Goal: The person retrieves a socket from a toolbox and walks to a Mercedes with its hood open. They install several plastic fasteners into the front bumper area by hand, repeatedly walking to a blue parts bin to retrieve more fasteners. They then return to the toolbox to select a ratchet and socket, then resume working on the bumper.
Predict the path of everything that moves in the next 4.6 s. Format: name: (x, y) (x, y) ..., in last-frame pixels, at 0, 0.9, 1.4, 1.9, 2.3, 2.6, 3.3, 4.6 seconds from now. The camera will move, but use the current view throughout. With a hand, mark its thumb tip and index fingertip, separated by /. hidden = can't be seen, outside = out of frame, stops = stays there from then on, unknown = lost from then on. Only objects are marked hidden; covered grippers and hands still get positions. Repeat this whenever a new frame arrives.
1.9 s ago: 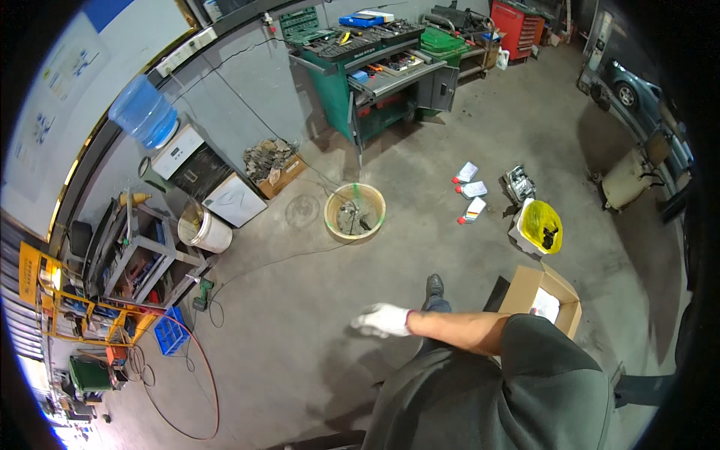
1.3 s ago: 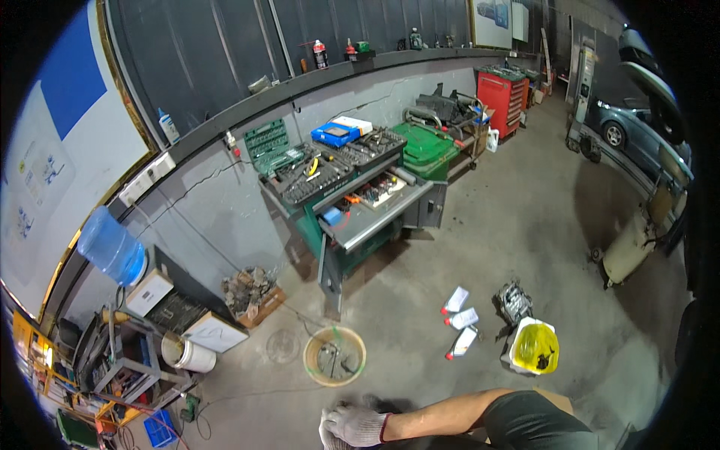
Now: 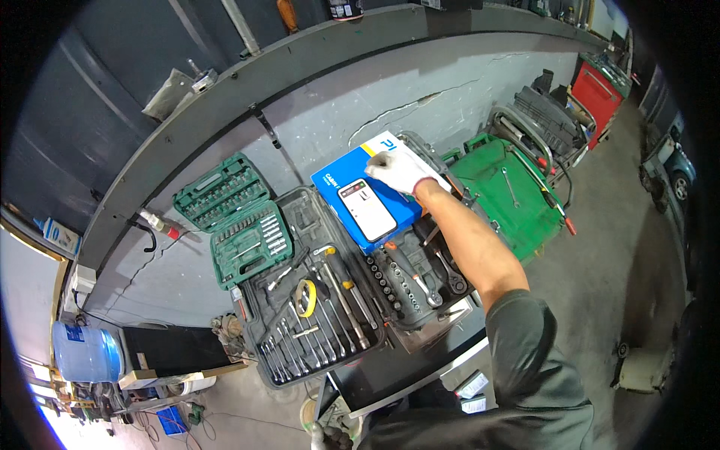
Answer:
left hand: (312, 421)/(326, 440) (326, 420)/(336, 418) (344, 424)/(345, 417) (339, 421)/(343, 418) (316, 393)/(340, 400) (317, 388)/(310, 375) (283, 391)/(294, 401) (295, 417)/(295, 418)
right hand: (368, 170)/(375, 163) (357, 178)/(360, 174) (358, 178)/(361, 174) (357, 174)/(362, 170) (337, 300)/(332, 294) (307, 370)/(297, 378) (351, 390)/(324, 377) (359, 185)/(374, 188)

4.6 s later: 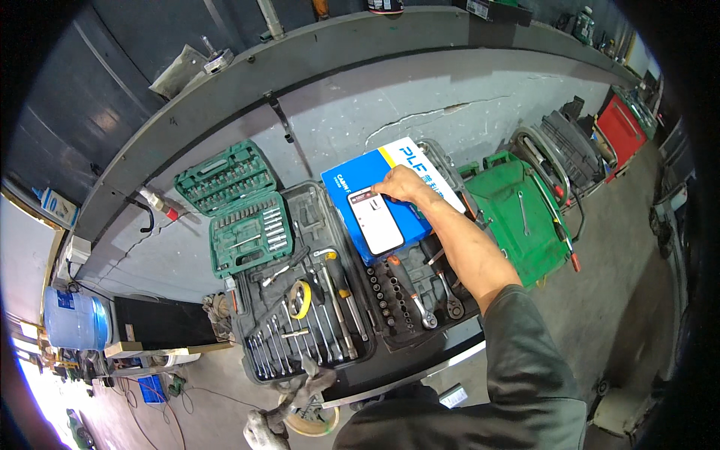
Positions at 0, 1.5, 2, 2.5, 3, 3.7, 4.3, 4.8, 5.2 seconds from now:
left hand: (274, 417)/(273, 418) outside outside outside outside outside outside outside outside
right hand: (372, 189)/(387, 194) (274, 439)/(277, 425) outside outside outside outside outside outside outside

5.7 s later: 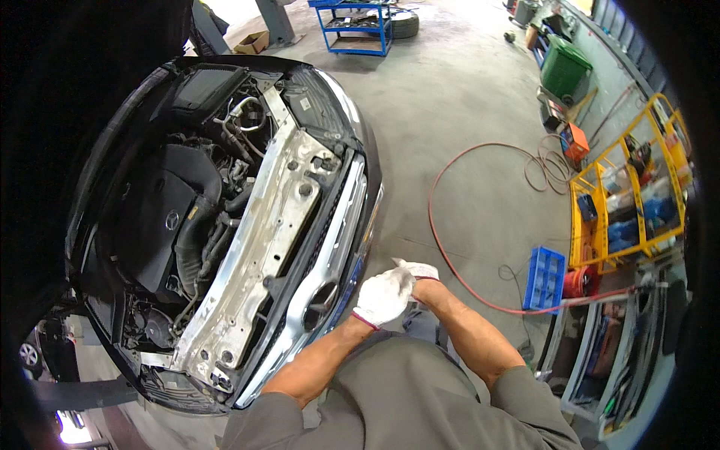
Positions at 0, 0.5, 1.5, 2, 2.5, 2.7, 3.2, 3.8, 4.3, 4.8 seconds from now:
small dark fastener: hidden hidden (354, 154) (336, 165) (336, 169) (337, 165) hidden hidden hidden hidden
left hand: (410, 281)/(407, 277) (337, 175)/(365, 178) (351, 179)/(361, 180) (313, 178)/(312, 178) (322, 176)/(319, 183) (324, 176)/(318, 182) (324, 175)/(321, 173) stops
right hand: (394, 284)/(397, 274) (384, 174)/(382, 174) (360, 152)/(358, 151) (345, 162)/(344, 162) (344, 171)/(345, 167) (343, 165)/(344, 162) (345, 166)/(345, 165) (345, 168)/(346, 167) stops

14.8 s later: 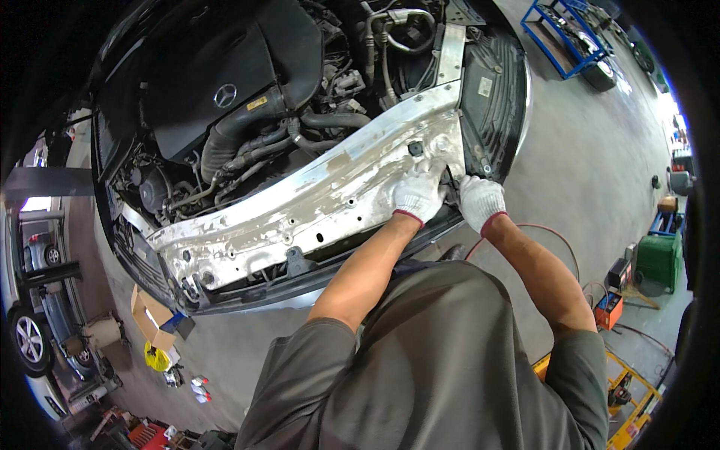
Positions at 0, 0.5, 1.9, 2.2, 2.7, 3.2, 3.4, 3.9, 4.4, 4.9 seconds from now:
left hand: (443, 185)/(440, 173) (446, 186)/(441, 180) (439, 187)/(438, 179) (444, 187)/(437, 175) (443, 183)/(444, 177) (446, 181)/(446, 180) (442, 177)/(441, 174) (443, 194)/(435, 173) (438, 170)/(427, 162) (412, 130)/(410, 119)
right hand: (469, 193)/(470, 194) (468, 194)/(469, 197) (460, 190)/(465, 186) (456, 181)/(462, 180) (459, 173)/(471, 180) (466, 173)/(469, 172) (463, 178)/(467, 174) (474, 185)/(483, 183) (465, 348)/(460, 354) (417, 373)/(408, 372)

